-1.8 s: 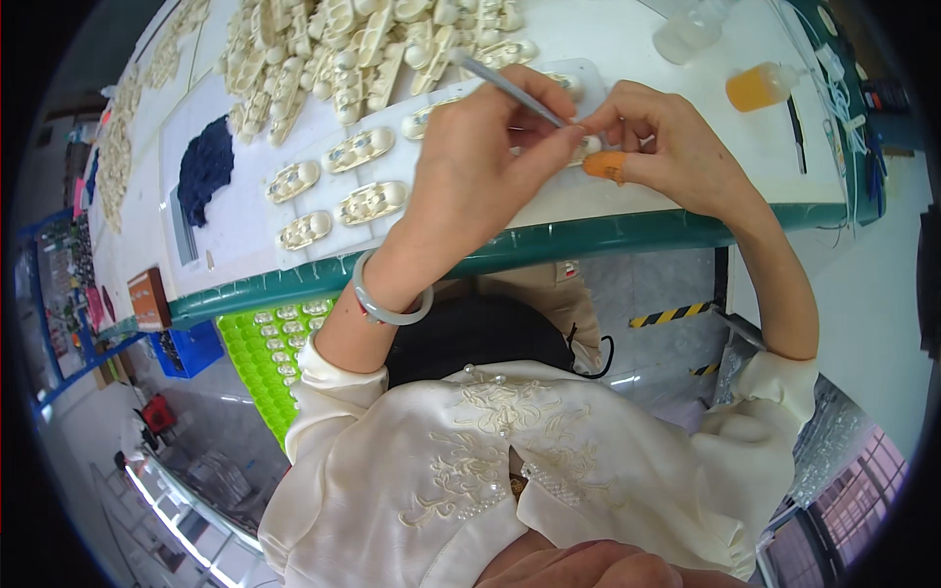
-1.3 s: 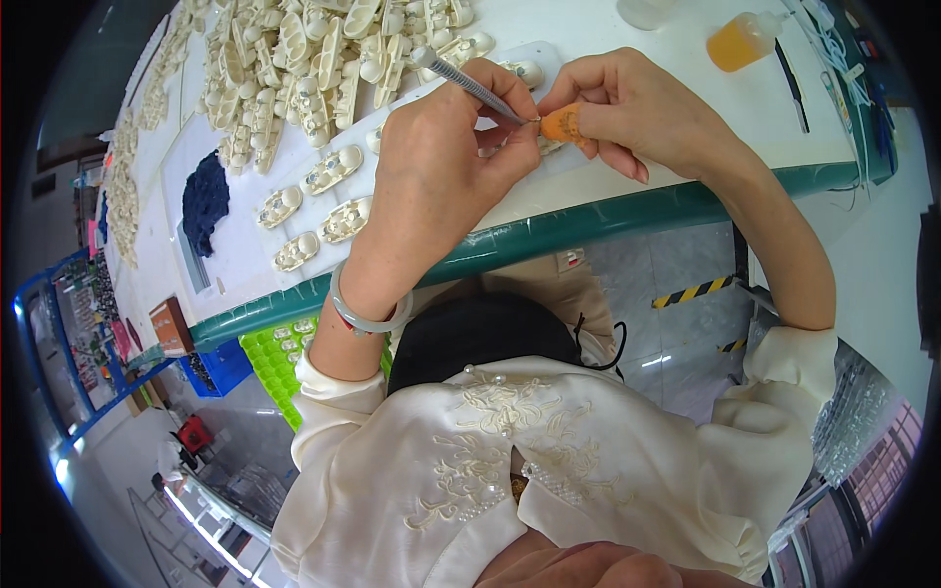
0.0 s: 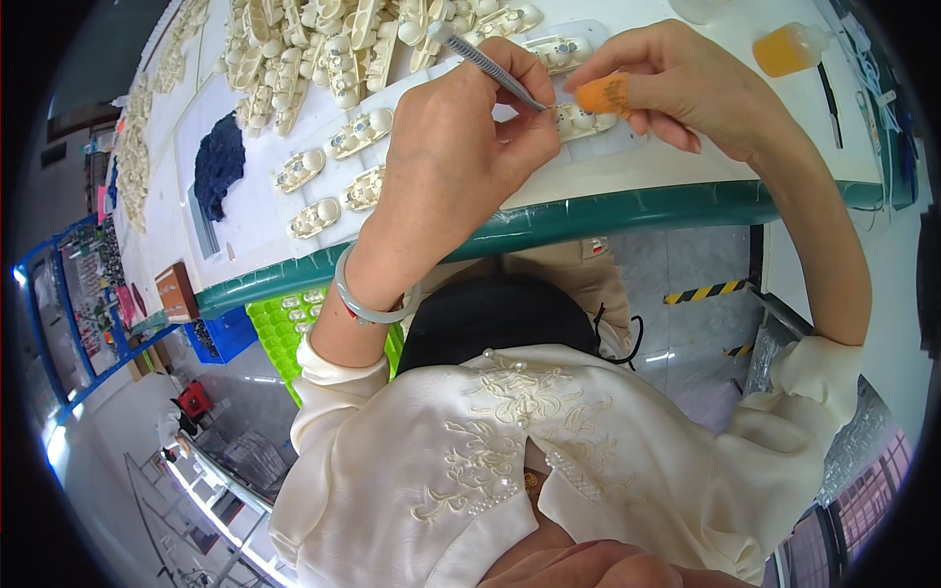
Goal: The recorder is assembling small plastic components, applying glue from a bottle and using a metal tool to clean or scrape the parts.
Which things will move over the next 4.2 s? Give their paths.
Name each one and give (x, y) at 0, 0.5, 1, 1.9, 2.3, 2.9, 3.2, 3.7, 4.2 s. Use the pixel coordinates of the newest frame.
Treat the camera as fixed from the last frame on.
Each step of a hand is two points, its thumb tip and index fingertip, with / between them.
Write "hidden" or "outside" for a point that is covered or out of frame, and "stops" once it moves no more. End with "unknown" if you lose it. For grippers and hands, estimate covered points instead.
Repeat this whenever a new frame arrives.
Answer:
thin silver metal rod: (488, 66) (516, 76) (404, 95) (427, 85) (447, 89) (426, 105) (435, 106) (371, 108) (402, 122)
left hand: (546, 122)/(535, 100) (544, 119)/(536, 101) (470, 132)/(459, 105) (478, 142)/(465, 122) (482, 140)/(472, 130) (471, 151)/(468, 137) (473, 153)/(470, 139) (432, 148)/(420, 124) (450, 152)/(435, 141)
right hand: (605, 97)/(580, 92) (584, 101)/(583, 108) (590, 103)/(579, 106) (610, 104)/(581, 102) (604, 101)/(582, 99) (519, 123)/(517, 126) (519, 131)/(527, 136) (492, 124)/(519, 131) (484, 108)/(481, 113)

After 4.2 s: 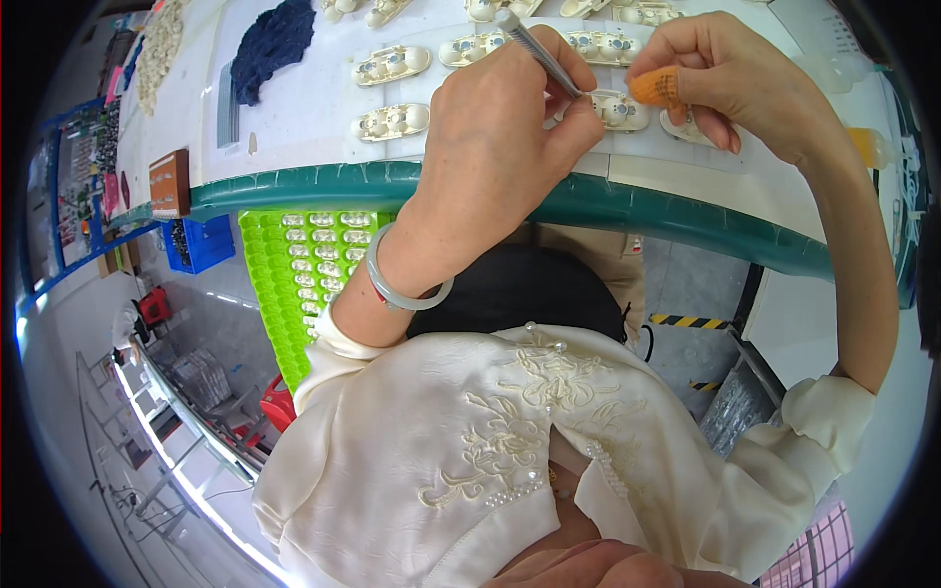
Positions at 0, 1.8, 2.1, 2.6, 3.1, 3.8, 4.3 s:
thin silver metal rod: (541, 56) (456, 61) (457, 66) (420, 72) (406, 86) (410, 102) (294, 130)
left hand: (580, 105)/(569, 89) (490, 110)/(482, 96) (485, 107)/(479, 97) (469, 107)/(459, 87) (467, 108)/(443, 82) (469, 112)/(449, 98) (361, 116)/(340, 97)
right hand: (643, 80)/(631, 84) (590, 93)/(582, 89) (533, 101)/(531, 105) (530, 98)/(538, 109) (527, 95)/(536, 105) (504, 101)/(505, 107) (490, 95)/(503, 104)

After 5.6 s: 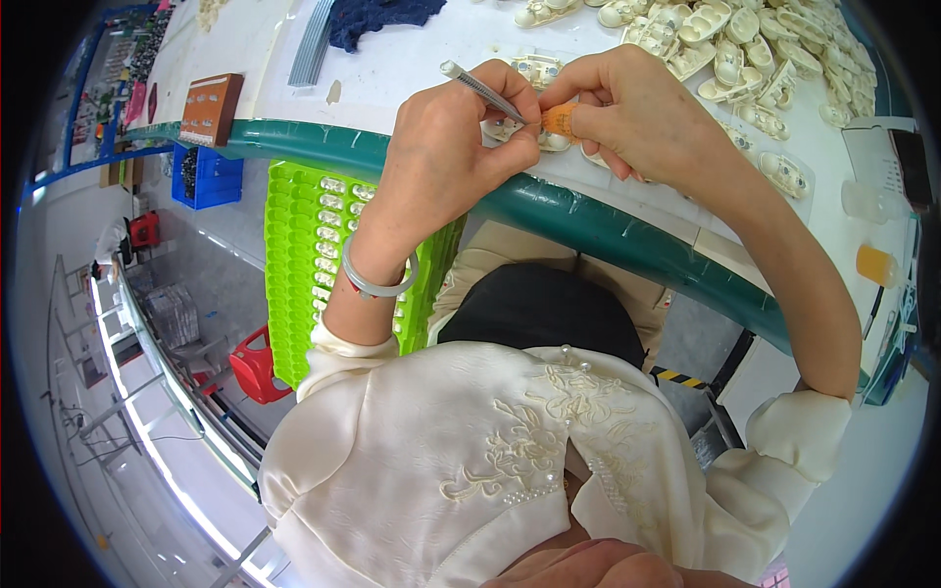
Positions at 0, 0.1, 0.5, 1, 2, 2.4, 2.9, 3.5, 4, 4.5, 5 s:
thin silver metal rod: (487, 93) (489, 94) (489, 91) (443, 92) (372, 89) (361, 48) (414, 88) (543, 131) (541, 124) (581, 103) (554, 118)
left hand: (529, 133)/(524, 118) (528, 135)/(525, 118) (525, 130)/(521, 111) (502, 119)/(489, 93) (421, 82)/(403, 75) (402, 39)/(397, 31) (468, 99)/(461, 81) (584, 152)/(573, 133) (603, 143)/(590, 132) (608, 143)/(598, 123) (599, 153)/(595, 136)
right hand: (567, 123)/(559, 119) (569, 125)/(559, 123) (563, 127)/(568, 132) (560, 127)/(576, 132) (532, 109)/(535, 118) (653, 164)/(632, 131) (625, 140)/(609, 108) (661, 176)/(643, 143) (645, 172)/(641, 142) (636, 172)/(635, 142) (631, 146)/(629, 140)

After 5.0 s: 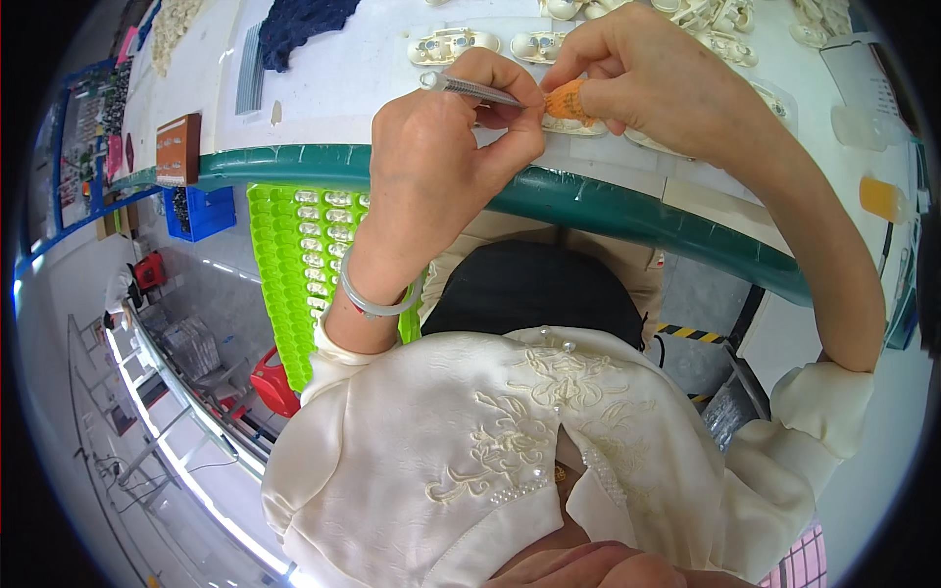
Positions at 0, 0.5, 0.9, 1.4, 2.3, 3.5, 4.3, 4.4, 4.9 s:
thin silver metal rod: (475, 90) (369, 98) (333, 101) (339, 59) (401, 58) (400, 63) (384, 87) (324, 86) (321, 39)
left hand: (534, 116)/(523, 99) (470, 97)/(456, 81) (380, 101)/(361, 71) (364, 63)/(350, 54) (431, 93)/(417, 81) (438, 100)/(419, 81) (423, 101)/(413, 88) (386, 89)/(374, 79) (318, 15)/(310, 8)
right hand: (569, 101)/(572, 96) (556, 94)/(574, 107) (567, 91)/(577, 94) (586, 104)/(594, 103) (609, 113)/(602, 102) (496, 126)/(477, 92) (455, 94)/(469, 103) (463, 93)/(471, 101) (487, 88)/(481, 96)

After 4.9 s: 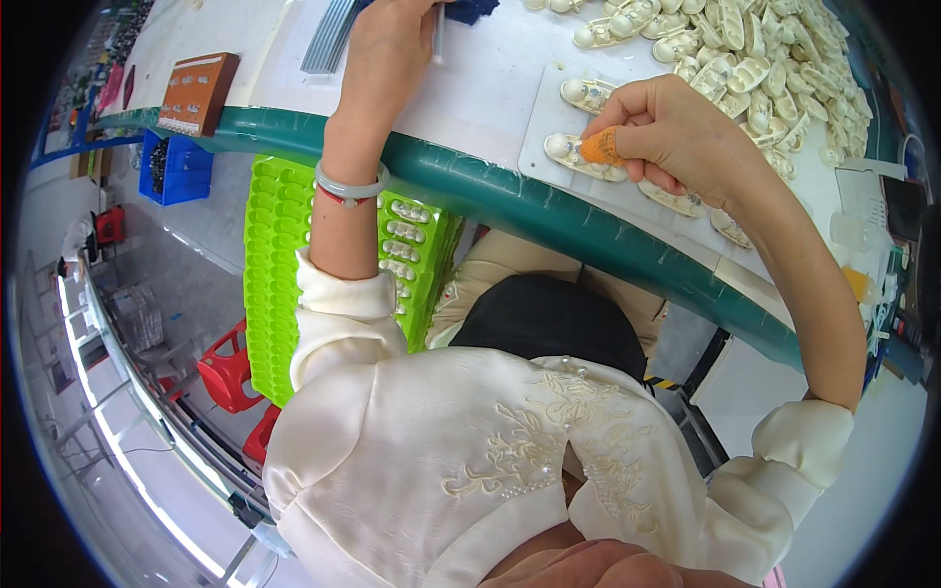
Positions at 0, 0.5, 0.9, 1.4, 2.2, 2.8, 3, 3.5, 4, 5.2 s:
amber glue squeeze bottle: (859, 284) (859, 284) (859, 284) (859, 284) (880, 365) (843, 238) (772, 190) (693, 153) (683, 144) (721, 193)
left hand: outside (554, 165)/(567, 145) (538, 163)/(553, 144) (497, 150)/(502, 134) (520, 163)/(527, 142) (551, 176)/(560, 153) (562, 187)/(568, 159) (564, 199)/(573, 168) (562, 203)/(571, 171) (556, 202)/(571, 168)
right hand: (612, 144)/(598, 146) (604, 145)/(607, 154) (695, 201)/(681, 195) (812, 332)/(830, 324) (877, 407)/(890, 339) (876, 288)/(844, 208) (777, 214)/(783, 161) (667, 168)/(710, 133) (658, 167)/(698, 125) (688, 204)/(736, 180)

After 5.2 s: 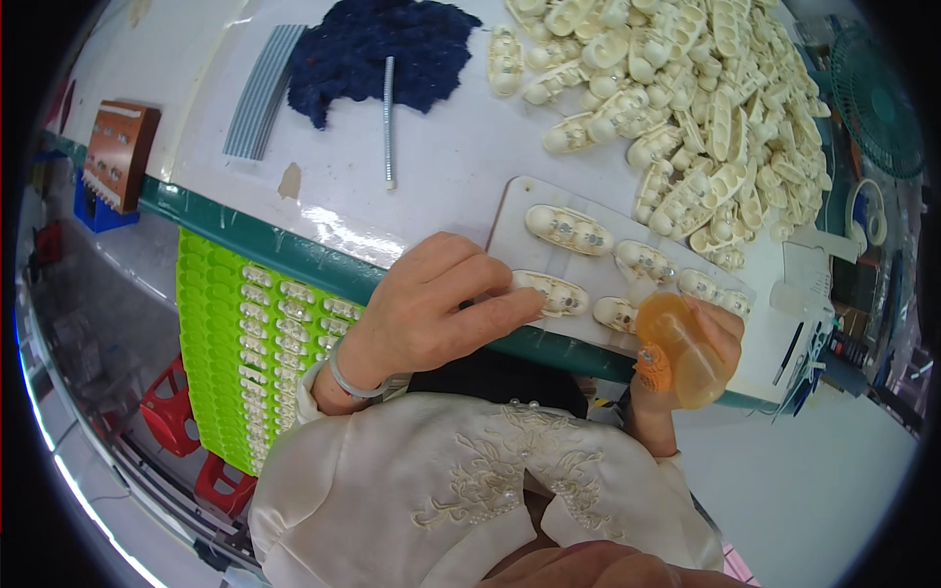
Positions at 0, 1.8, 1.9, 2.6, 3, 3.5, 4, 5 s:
amber glue squeeze bottle: (679, 345) (697, 373) (699, 372) (698, 369) (701, 371) (722, 385) (719, 380) (728, 382)
left hand: (509, 318)/(530, 298) (500, 314)/(522, 295) (496, 314)/(514, 293) (496, 314)/(517, 291) (495, 310)/(510, 289) (491, 306)/(503, 289) (491, 303)/(499, 289) (486, 299)/(486, 285)
right hand: (643, 336)/(694, 310) (641, 380)/(710, 350) (643, 379)/(710, 350) (642, 371)/(708, 347) (645, 369)/(711, 345) (673, 383)/(729, 362) (668, 378)/(725, 359) (684, 374)/(731, 360)

